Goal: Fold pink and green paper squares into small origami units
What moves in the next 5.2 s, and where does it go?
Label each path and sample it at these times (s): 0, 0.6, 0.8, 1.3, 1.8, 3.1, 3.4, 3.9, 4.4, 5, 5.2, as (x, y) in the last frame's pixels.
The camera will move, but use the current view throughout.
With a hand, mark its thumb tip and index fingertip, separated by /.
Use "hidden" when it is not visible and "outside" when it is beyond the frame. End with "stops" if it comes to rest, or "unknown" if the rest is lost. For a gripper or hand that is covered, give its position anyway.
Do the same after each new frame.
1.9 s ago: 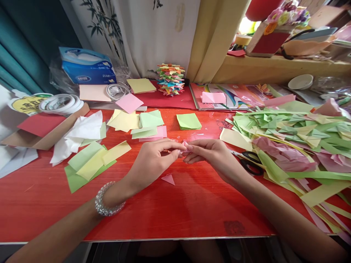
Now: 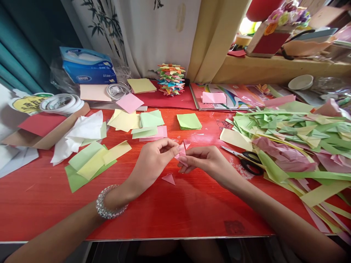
pink folded paper unit: (182, 152) (181, 153) (187, 152) (182, 146) (184, 145) (160, 130) (159, 130) (184, 134) (182, 146) stops
peach folded paper unit: hidden hidden hidden hidden hidden (173, 147) (173, 147) (194, 134) (195, 145) (193, 140) (198, 142)
left hand: (183, 147)/(183, 154) (181, 147)/(182, 142) (185, 155)/(194, 146) (182, 147)/(185, 145) (184, 145)/(181, 147) (160, 119)/(165, 126) (160, 112)/(164, 121) (184, 132)/(189, 129) (185, 148)/(187, 150) (184, 149)/(187, 148) (183, 149)/(185, 145)
right hand: (181, 158)/(179, 163) (181, 157)/(178, 164) (186, 152)/(181, 156) (185, 152)/(185, 140) (187, 149)/(185, 155) (173, 179)/(165, 172) (174, 149)/(173, 139) (195, 134)/(195, 137) (195, 151)/(192, 147) (196, 148)/(198, 145) (197, 146)/(192, 139)

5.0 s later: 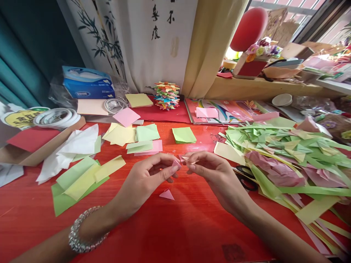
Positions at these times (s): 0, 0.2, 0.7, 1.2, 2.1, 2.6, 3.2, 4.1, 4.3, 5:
pink folded paper unit: (176, 164) (175, 162) (176, 164) (178, 167) (178, 168) (178, 168) (178, 168) (178, 170) stops
peach folded paper unit: (186, 159) (191, 162) (191, 163) (191, 167) (192, 169) (190, 174) (188, 179) (190, 179) (191, 176) (192, 170)
left hand: (178, 167)/(181, 166) (177, 167)/(179, 163) (177, 170)/(179, 163) (181, 174)/(183, 167) (177, 173)/(182, 168) stops
right hand: (190, 166)/(191, 163) (190, 164)/(186, 157) (193, 168)/(190, 165) (197, 168)/(193, 167) (195, 171)/(190, 169) (198, 176)/(186, 173) (202, 182)/(183, 179) (204, 181)/(185, 176) (202, 178)/(186, 174) (196, 173)/(190, 169)

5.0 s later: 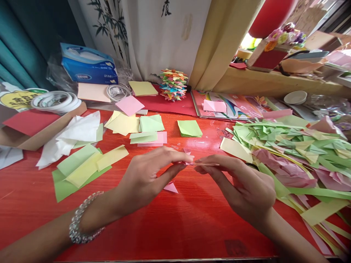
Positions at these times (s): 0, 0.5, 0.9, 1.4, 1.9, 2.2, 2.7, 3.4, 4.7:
pink folded paper unit: (189, 164) (189, 163) (189, 164) (189, 164) (184, 165) (183, 168) (186, 165) (186, 169) (188, 167)
peach folded paper unit: (206, 164) (206, 165) (207, 162) (209, 161) (208, 167) (204, 173) (198, 166) (196, 174) (210, 160)
left hand: (182, 167)/(192, 160) (186, 168)/(194, 161) (187, 170)/(192, 163) (187, 169)/(195, 164) (184, 167)/(189, 162) (183, 168)/(190, 166) (188, 172)/(193, 159) (185, 174)/(190, 163) (185, 169)/(189, 164)
right hand: (207, 168)/(202, 163) (206, 166)/(201, 162) (206, 167)/(203, 162) (205, 170)/(204, 163) (204, 170)/(203, 166) (203, 174)/(197, 173) (202, 170)/(193, 166) (196, 175)/(189, 172) (213, 165)/(208, 142)

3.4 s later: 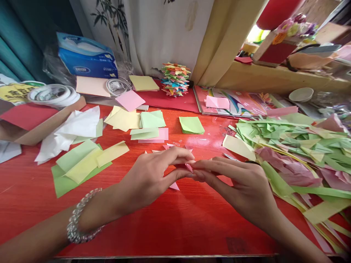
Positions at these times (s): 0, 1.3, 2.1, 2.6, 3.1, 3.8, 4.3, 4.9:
pink folded paper unit: (189, 167) (191, 165) (192, 166) (192, 166) (194, 169) (196, 170) (194, 169) (191, 168)
peach folded paper unit: (200, 172) (215, 158) (211, 170) (210, 174) (209, 173) (210, 173) (212, 172) (213, 173)
left hand: (188, 172)/(193, 161) (188, 167)/(193, 161) (189, 169)/(192, 163) (189, 170)/(193, 165) (184, 173)/(196, 166) (183, 174)/(198, 169) (192, 175)/(196, 166) (191, 174)/(194, 166)
right hand: (199, 173)/(192, 170) (218, 163)/(213, 138) (215, 171)/(207, 169) (217, 172)/(198, 171) (217, 171)/(198, 169) (215, 172)/(199, 170) (215, 172)/(204, 169) (216, 174)/(203, 171)

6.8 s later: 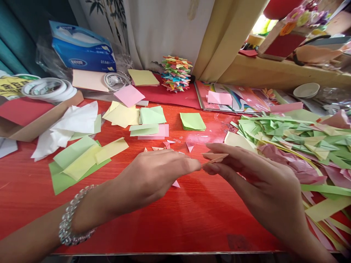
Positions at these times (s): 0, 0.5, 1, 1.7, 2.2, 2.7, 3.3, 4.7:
pink folded paper unit: hidden (194, 165) (194, 166) (195, 169) (196, 172) (195, 174) (195, 173) (185, 158)
peach folded paper unit: (216, 159) (214, 163) (213, 165) (215, 182) (213, 193) (217, 188) hidden (192, 164)
left hand: (178, 168)/(199, 172) (190, 167)/(191, 164) (191, 170)/(191, 165) (185, 171)/(194, 165) (190, 177)/(193, 175) (190, 183)/(192, 185) (192, 181)/(195, 185) (189, 160)/(188, 163)
right hand: (214, 164)/(209, 147) (212, 163)/(207, 157) (211, 165)/(206, 163) (218, 181)/(205, 175) (223, 202)/(200, 193) (219, 185)/(204, 176) (220, 185)/(204, 175) (192, 158)/(189, 166)

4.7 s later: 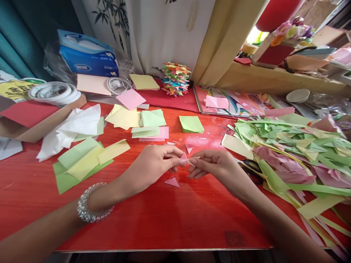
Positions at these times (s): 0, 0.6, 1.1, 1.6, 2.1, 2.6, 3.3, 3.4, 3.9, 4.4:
pink folded paper unit: (184, 159) (182, 162) (182, 158) (181, 158) (184, 155) (187, 156) (185, 157) (185, 158) (187, 151) (184, 157)
peach folded paper unit: (191, 164) (188, 166) (189, 158) (190, 158) (196, 155) (197, 159) (193, 157) (193, 157) (196, 154) (194, 157)
left hand: (189, 160)/(187, 163) (185, 159)/(181, 170) (185, 154)/(184, 162) (185, 153)/(185, 163) (192, 161)/(190, 152) (182, 163)/(192, 149) (189, 154)/(187, 161) (190, 156)/(187, 163) (185, 162)/(190, 144) (189, 156)/(189, 160)
right hand: (191, 159)/(188, 166) (187, 161)/(187, 168) (190, 155)/(189, 162) (188, 158)/(186, 164) (196, 159)/(193, 156) (200, 158)/(198, 150) (193, 158)/(190, 163) (192, 158)/(189, 163) (199, 152)/(196, 144) (195, 157)/(194, 147)

